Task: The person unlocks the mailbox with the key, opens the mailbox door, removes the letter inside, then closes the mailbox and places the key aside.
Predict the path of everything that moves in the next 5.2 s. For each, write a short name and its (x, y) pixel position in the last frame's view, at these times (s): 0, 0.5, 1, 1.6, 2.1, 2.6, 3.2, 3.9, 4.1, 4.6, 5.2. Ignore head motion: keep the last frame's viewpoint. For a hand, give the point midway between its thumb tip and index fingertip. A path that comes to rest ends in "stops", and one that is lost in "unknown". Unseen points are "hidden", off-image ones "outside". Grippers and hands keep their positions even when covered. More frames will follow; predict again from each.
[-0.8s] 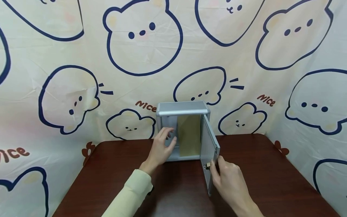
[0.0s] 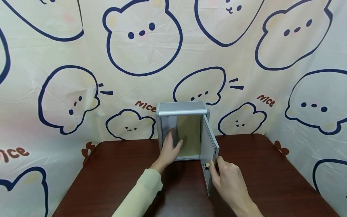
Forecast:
tan paper envelope: (189, 136) (189, 136) (189, 135) (189, 136) (185, 137) (185, 137) (187, 139) (189, 144) (188, 146) (184, 151) (181, 160)
left hand: (175, 134) (173, 133) (178, 136) (178, 136) (173, 136) (175, 136) (177, 139) (178, 145) (177, 146) (173, 149) (170, 156)

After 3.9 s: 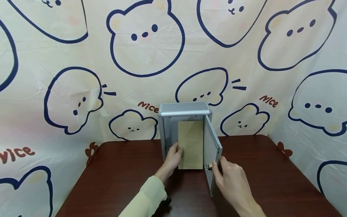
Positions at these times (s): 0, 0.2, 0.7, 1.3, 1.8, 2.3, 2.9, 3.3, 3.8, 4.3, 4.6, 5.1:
tan paper envelope: (191, 145) (190, 146) (187, 152) (183, 161) (180, 181) (180, 191) (181, 197) stops
left hand: (180, 145) (179, 146) (176, 149) (172, 156) (172, 172) (176, 180) (176, 184) (175, 185) (175, 185) (175, 186) (176, 186) (176, 168)

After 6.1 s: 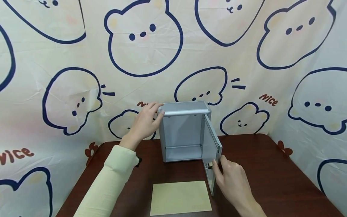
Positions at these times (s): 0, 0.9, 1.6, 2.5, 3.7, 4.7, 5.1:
right hand: (212, 164) (212, 164) (211, 165) (210, 163) (219, 162) (213, 167) (212, 168)

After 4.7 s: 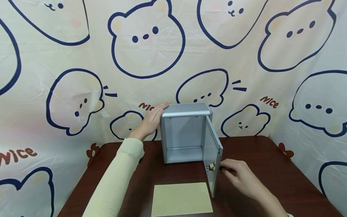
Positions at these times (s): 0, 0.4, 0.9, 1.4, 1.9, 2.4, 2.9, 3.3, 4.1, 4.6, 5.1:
silver-framed mailbox door with printed front: (212, 154) (211, 154) (209, 154) (207, 154) (204, 154) (203, 154) (201, 153) (199, 152) (196, 151) (194, 150) (192, 149)
small black-headed key: (221, 168) (219, 169) (215, 169) (211, 169) (208, 169) (205, 169) (203, 168) (199, 167) (194, 166) (190, 164) (187, 162)
right hand: (215, 168) (214, 169) (211, 169) (207, 169) (204, 169) (201, 168) (198, 169) (195, 168) (189, 166) (186, 166) (183, 164)

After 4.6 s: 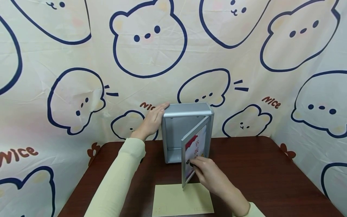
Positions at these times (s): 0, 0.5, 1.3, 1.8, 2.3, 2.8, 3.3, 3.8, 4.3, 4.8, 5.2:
silver-framed mailbox door with printed front: (196, 151) (193, 149) (191, 148) (190, 147) (188, 145) (188, 143) (187, 142) stops
small black-headed key: (191, 164) (188, 162) (183, 160) (180, 156) (178, 153) (176, 149) (175, 147) (174, 144) stops
right hand: (187, 166) (184, 164) (179, 161) (175, 158) (173, 156) (171, 153) (170, 149) (169, 147) stops

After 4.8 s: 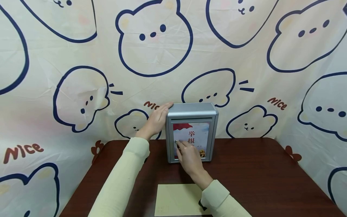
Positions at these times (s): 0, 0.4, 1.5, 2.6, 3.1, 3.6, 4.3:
small black-headed key: (178, 144) (178, 144) (180, 144) (180, 144) (180, 147) (181, 148) (190, 153)
right hand: (173, 145) (173, 146) (174, 146) (174, 146) (174, 149) (175, 151) (186, 157)

